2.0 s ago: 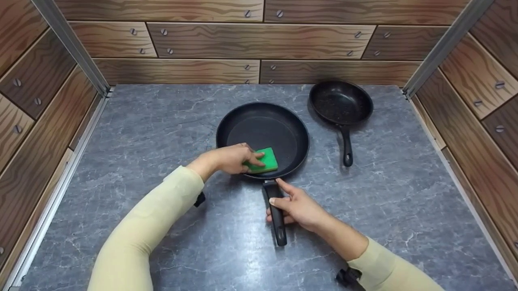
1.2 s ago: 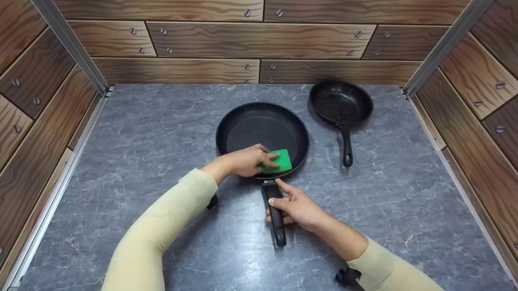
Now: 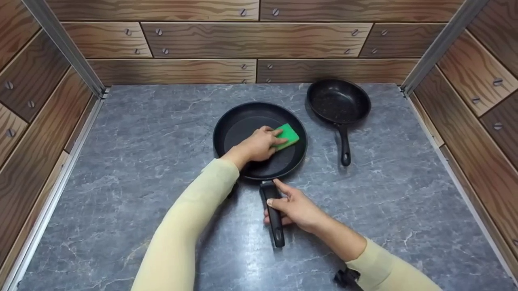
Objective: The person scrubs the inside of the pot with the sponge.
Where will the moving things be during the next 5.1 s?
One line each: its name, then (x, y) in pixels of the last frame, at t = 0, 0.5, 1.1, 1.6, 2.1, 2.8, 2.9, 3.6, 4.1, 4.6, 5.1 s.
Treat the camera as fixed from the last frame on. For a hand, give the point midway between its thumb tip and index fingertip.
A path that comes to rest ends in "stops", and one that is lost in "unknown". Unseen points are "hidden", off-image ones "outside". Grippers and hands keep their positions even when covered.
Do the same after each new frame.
green and yellow sponge: (283, 137) (272, 127) (254, 127) (244, 133) (234, 131) (191, 139) (187, 142) (178, 152) stops
left hand: (290, 148) (282, 138) (267, 137) (258, 143) (248, 139) (208, 146) (205, 149) (196, 157) (216, 159) (239, 172) (249, 183)
right hand: (279, 192) (279, 192) (279, 192) (280, 191) (279, 191) (279, 192) (279, 192) (279, 191) (280, 191) (300, 182) (303, 175)

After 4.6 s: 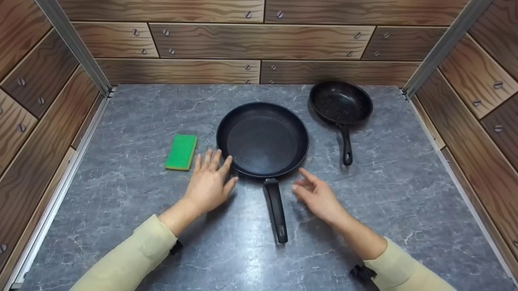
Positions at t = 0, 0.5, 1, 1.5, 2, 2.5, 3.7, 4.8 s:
large black frying pan: (262, 141) (262, 141) (262, 140) (259, 134) (248, 123) (233, 115) (216, 108) (211, 105)
left hand: (242, 170) (252, 181) (252, 182) (246, 175) (235, 161) (221, 148) unknown
right hand: (303, 181) (306, 174) (301, 182) (297, 177) (283, 163) unknown

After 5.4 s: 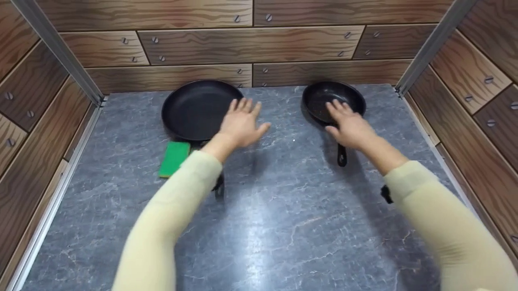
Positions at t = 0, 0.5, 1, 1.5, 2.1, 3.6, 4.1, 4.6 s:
small speckled black frying pan: (333, 103) (333, 103) (333, 103) (334, 103) (326, 108) (290, 130) (282, 137) (274, 143)
left hand: (272, 118) (309, 124) (325, 129) (329, 134) (322, 138) (290, 166) (282, 175) (274, 184)
right hand: (332, 121) (357, 127) (359, 132) (355, 135) (348, 140) (319, 165) unknown

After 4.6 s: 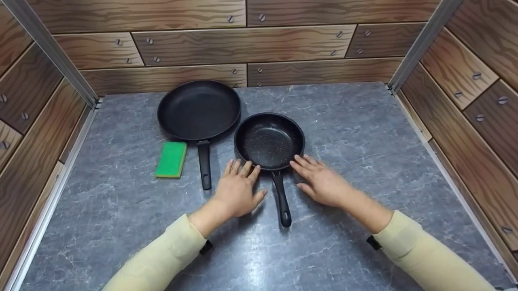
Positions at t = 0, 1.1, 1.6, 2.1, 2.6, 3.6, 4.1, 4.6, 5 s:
green and yellow sponge: (172, 159) (172, 159) (172, 159) (173, 159) (174, 157) (164, 151) (206, 137) (244, 140) (255, 147)
left hand: (270, 181) (243, 156) (193, 146) (184, 154) (186, 157) (177, 155) (215, 144) (252, 148) (264, 155)
right hand: (301, 177) (297, 172) (293, 179) (286, 183) stops

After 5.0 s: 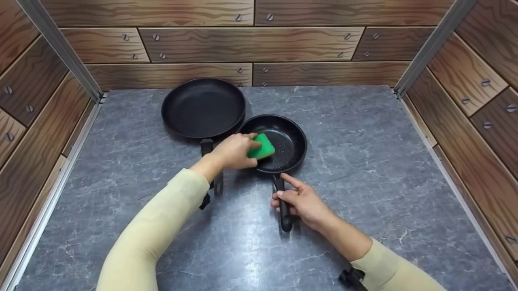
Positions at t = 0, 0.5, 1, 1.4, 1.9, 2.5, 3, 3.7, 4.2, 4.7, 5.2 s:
green and yellow sponge: (259, 147) (264, 156) (272, 162) (280, 163) (285, 161) (287, 160) (292, 155) (291, 146) (290, 140) (286, 135) (277, 128)
left hand: (267, 155) (271, 164) (280, 168) (286, 167) (290, 166) (293, 165) (299, 159) (299, 155) (297, 153) (293, 147) (285, 141)

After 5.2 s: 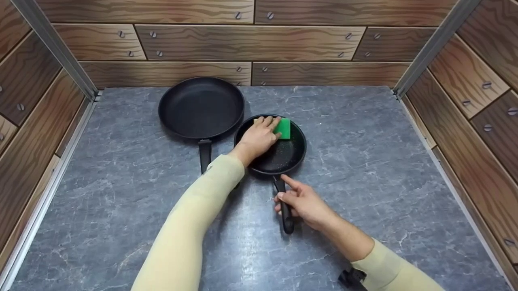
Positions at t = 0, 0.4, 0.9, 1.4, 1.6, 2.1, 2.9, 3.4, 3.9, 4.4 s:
green and yellow sponge: (277, 129) (269, 125) (262, 124) (253, 124) (251, 125) (248, 128) (246, 136) (246, 146) (251, 154) (256, 161)
left hand: (285, 141) (278, 138) (271, 137) (262, 137) (261, 138) (257, 140) (252, 149) (250, 158) (258, 162) (264, 168)

